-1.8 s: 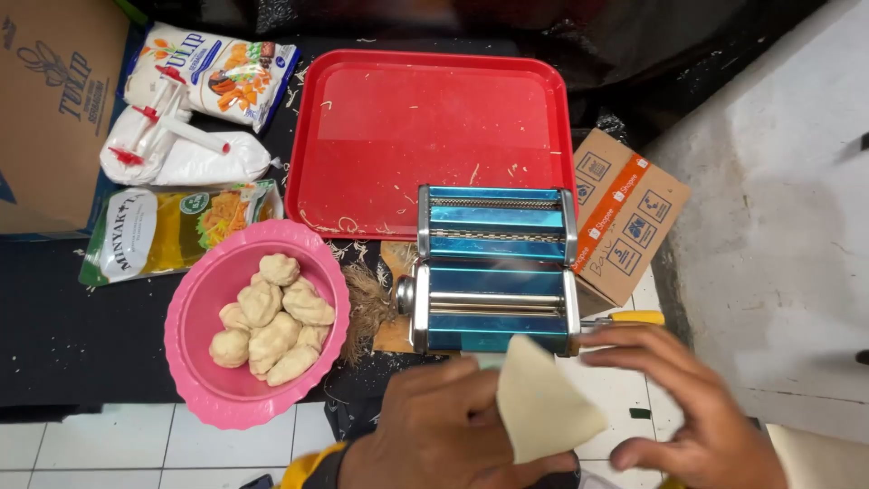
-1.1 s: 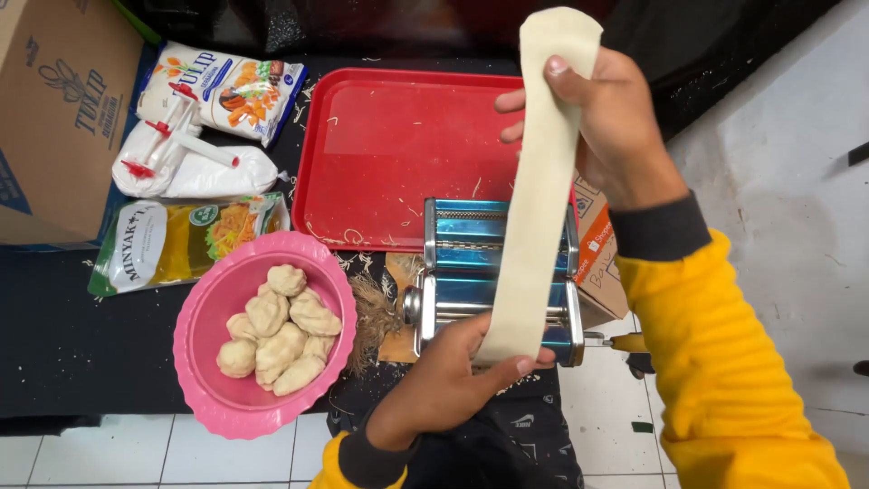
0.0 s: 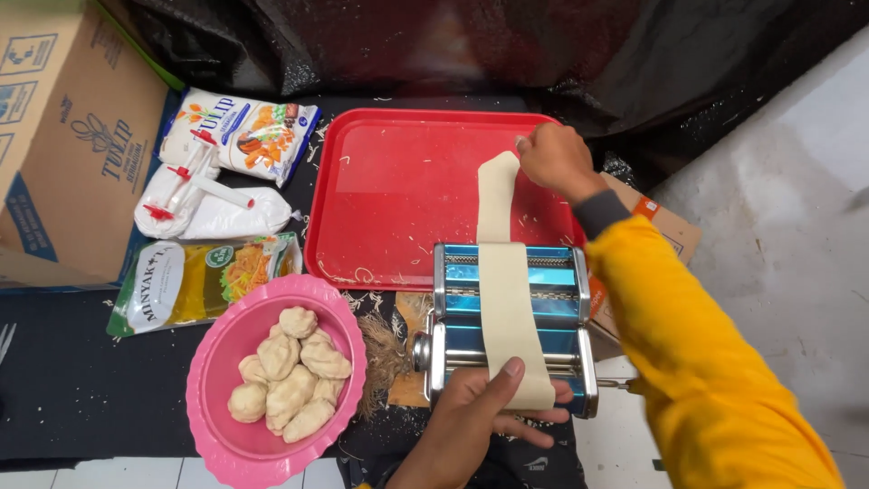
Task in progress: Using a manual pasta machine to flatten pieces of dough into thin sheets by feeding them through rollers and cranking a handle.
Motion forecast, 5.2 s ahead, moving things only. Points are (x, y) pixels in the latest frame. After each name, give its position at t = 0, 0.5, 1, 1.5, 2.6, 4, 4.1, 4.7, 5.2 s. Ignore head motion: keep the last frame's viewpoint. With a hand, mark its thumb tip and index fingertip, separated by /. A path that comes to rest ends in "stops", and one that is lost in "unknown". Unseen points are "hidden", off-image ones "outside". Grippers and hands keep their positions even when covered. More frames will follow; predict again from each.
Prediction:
long pale dough sheet: (504, 278) (503, 280) (503, 272) (501, 272) (502, 272) (502, 272) (502, 272) (502, 272) (524, 249)
metal crank handle with yellow grip: (618, 384) (618, 384) (618, 384) (618, 384) (618, 384) (618, 384) (627, 389) (678, 439) (642, 329)
left hand: (520, 355)/(554, 367) (532, 390)/(556, 365) (538, 347)/(568, 322) (524, 342)/(527, 338) (421, 358)/(414, 330) (446, 358)/(439, 314) (468, 367)/(466, 323) (469, 208)/(498, 225) (535, 168)/(561, 133)
right hand: (522, 140)/(540, 163) (536, 399)/(540, 353) (554, 427)/(566, 402) (538, 353)/(547, 339) (570, 366)/(572, 364) (637, 400)/(632, 350) (626, 415)/(632, 379) (713, 431)/(738, 454) (686, 298)/(685, 300)

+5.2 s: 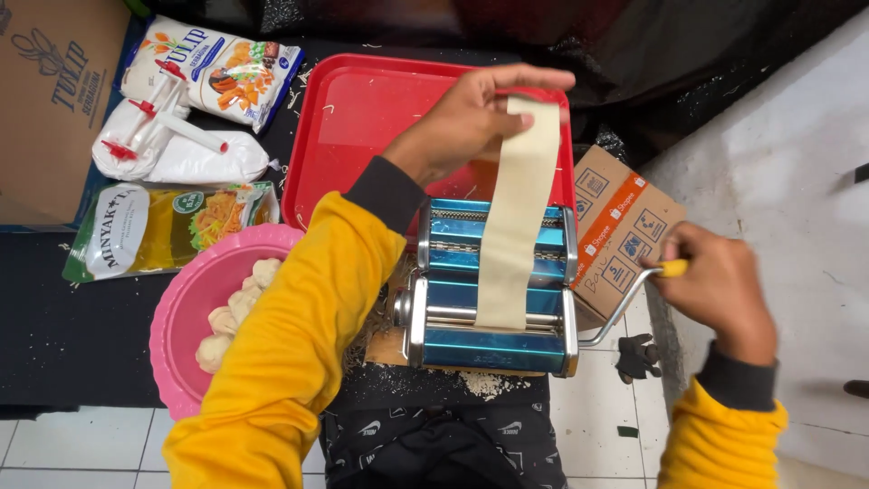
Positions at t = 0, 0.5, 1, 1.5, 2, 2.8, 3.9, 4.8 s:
long pale dough sheet: (517, 204) (508, 213) (511, 219) (502, 224) (503, 246) (507, 225) (508, 219) (492, 214)
metal crank handle with yellow grip: (633, 289) (613, 388) (617, 292) (653, 377) (601, 342) (604, 350) (693, 362) (674, 323)
left hand: (535, 119)/(565, 82) (514, 135)/(534, 101) (517, 147)/(535, 100) (515, 165)/(533, 129) (512, 166)/(510, 142) (523, 125)/(511, 92) (521, 120)/(520, 92) (499, 89)/(477, 70)
right hand: (672, 268)/(671, 270) (602, 409)/(643, 440) (611, 269)/(624, 276) (689, 416)/(726, 424) (590, 341)/(606, 346) (590, 352)/(614, 361) (705, 351)/(712, 315) (724, 318)/(694, 290)

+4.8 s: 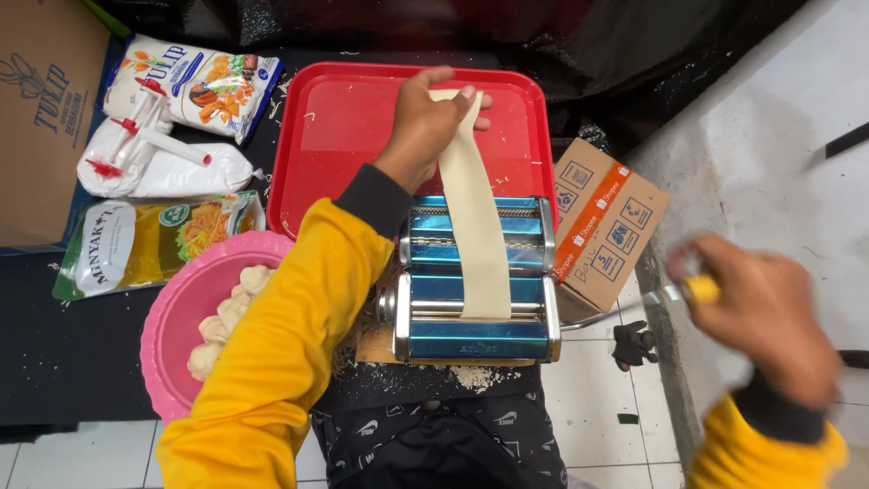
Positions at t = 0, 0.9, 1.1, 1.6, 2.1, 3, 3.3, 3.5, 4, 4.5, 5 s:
long pale dough sheet: (474, 211) (479, 212) (484, 208) (482, 225) (480, 239) (498, 237) stops
metal crank handle with yellow grip: (644, 302) (612, 270) (585, 321) (643, 261) (630, 391) (606, 383) (586, 350) (600, 381) (587, 295) (629, 299) (639, 378)
left hand: (472, 87)/(450, 70) (499, 115)/(485, 113) (510, 103)/(486, 110) (496, 117)/(480, 132) (511, 148)/(492, 163) (414, 262)/(401, 234) (415, 259)/(402, 231) (416, 262)/(403, 232) (423, 266)/(402, 235) stops
right hand: (705, 298)/(675, 273) (650, 265)/(631, 238) (614, 327)/(600, 311) (665, 251)/(673, 249) (690, 434)/(681, 418) (641, 422)/(637, 412) (580, 358)/(614, 358) (600, 431)/(642, 429) (582, 279)/(601, 283) (645, 262)/(687, 280) (705, 409)/(712, 410)

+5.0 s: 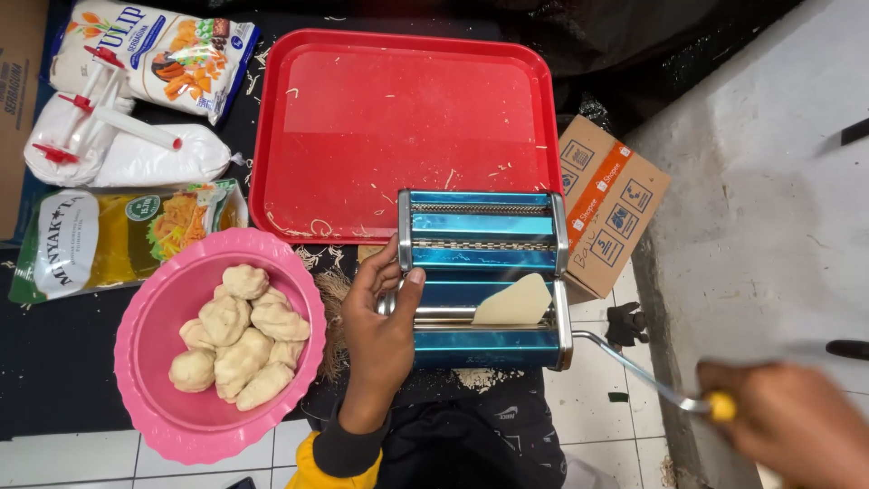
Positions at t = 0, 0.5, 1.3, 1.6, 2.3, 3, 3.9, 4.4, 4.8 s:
long pale dough sheet: (516, 303) (516, 303) (513, 404) (529, 471) (481, 288) (485, 292) (485, 298) (487, 304) (492, 311)
metal crank handle with yellow grip: (645, 379) (595, 356) (599, 367) (602, 358) (602, 358) (602, 358) (631, 342) (636, 273) (629, 227)
left hand: (418, 272)/(402, 240) (387, 364)/(379, 336) (519, 419)/(527, 422) outside (509, 217)/(513, 178) (481, 210)/(482, 213) (498, 222)/(500, 187) (496, 214)/(486, 225) (501, 217)/(506, 212)
right hand: (711, 411)/(718, 413) (592, 360)/(612, 369) (587, 395)/(613, 379) outside/(548, 416) (511, 184)/(513, 194) (513, 219)/(504, 192) (596, 322)/(566, 330) (622, 265)/(610, 265) (593, 211)/(576, 221)

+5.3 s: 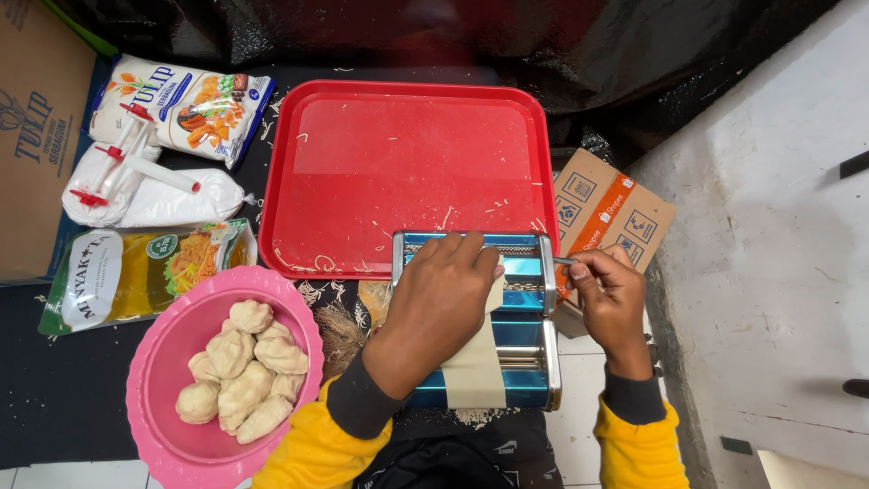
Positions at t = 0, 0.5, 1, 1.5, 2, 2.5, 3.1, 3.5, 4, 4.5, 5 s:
long pale dough sheet: (475, 356) (477, 357) (467, 328) (471, 328) (466, 360) (480, 346) (468, 302) (468, 290) (464, 290) (463, 315) (460, 345)
metal crank handle with yellow grip: (584, 264) (575, 265) (581, 285) (621, 297) (583, 238) (615, 306) (592, 244) (621, 306) (588, 243) (637, 237) (611, 310)
left hand: (488, 267)/(491, 259) (494, 266)/(492, 259) (440, 457)/(441, 415) (483, 415)/(458, 435) (505, 467)/(515, 437) (469, 428)/(483, 415) (414, 268)/(477, 302) (413, 224)/(456, 278) (431, 213)/(455, 260) (426, 298)/(451, 325) (445, 419)/(435, 361)
right hand: (577, 259)/(565, 272) (563, 259)/(550, 257) (587, 306)/(592, 292) (671, 333)/(673, 315) (588, 229)/(588, 218) (654, 347)/(641, 329) (596, 237)/(592, 230) (667, 352)/(659, 336) (596, 246)/(588, 234) (674, 242)/(671, 223) (641, 357)/(653, 363)

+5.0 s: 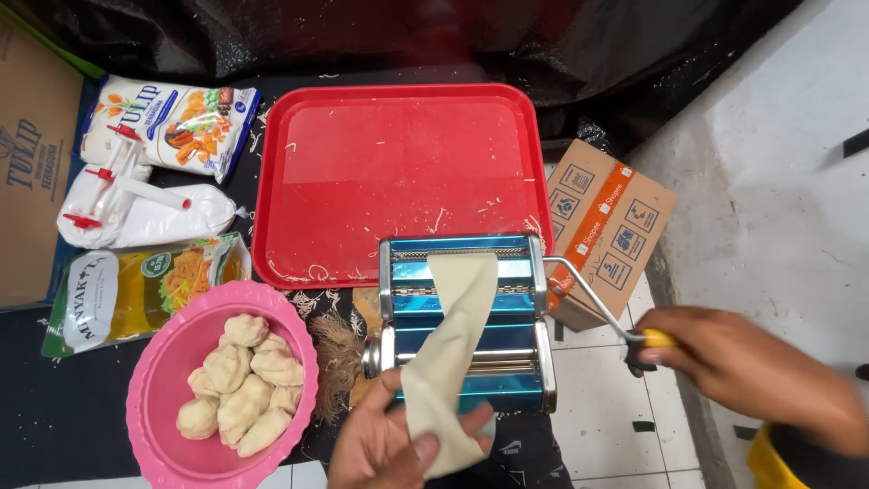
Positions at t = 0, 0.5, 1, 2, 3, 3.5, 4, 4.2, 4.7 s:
long pale dough sheet: (445, 356) (427, 346) (457, 349) (457, 361) (459, 360) (463, 358) (462, 367) (470, 358) (474, 350)
metal crank handle with yellow grip: (604, 310) (578, 256) (603, 216) (579, 247) (590, 303) (601, 213) (602, 307) (630, 248) (595, 303)
left hand: (430, 434)/(424, 372) (416, 419)/(411, 351) (460, 440)/(450, 332) (468, 462)/(499, 446) (468, 455)/(493, 440) (489, 457)/(511, 442) (479, 476)/(505, 455) (480, 458)/(502, 449) (470, 444)/(485, 429)
right hand: (639, 356)/(652, 361) (591, 265)/(582, 253) (625, 199)/(627, 181) (586, 248)/(579, 245) (614, 339)/(604, 335) (631, 194)/(629, 179) (642, 359)/(652, 364) (672, 258)/(668, 233) (630, 347)/(621, 346)

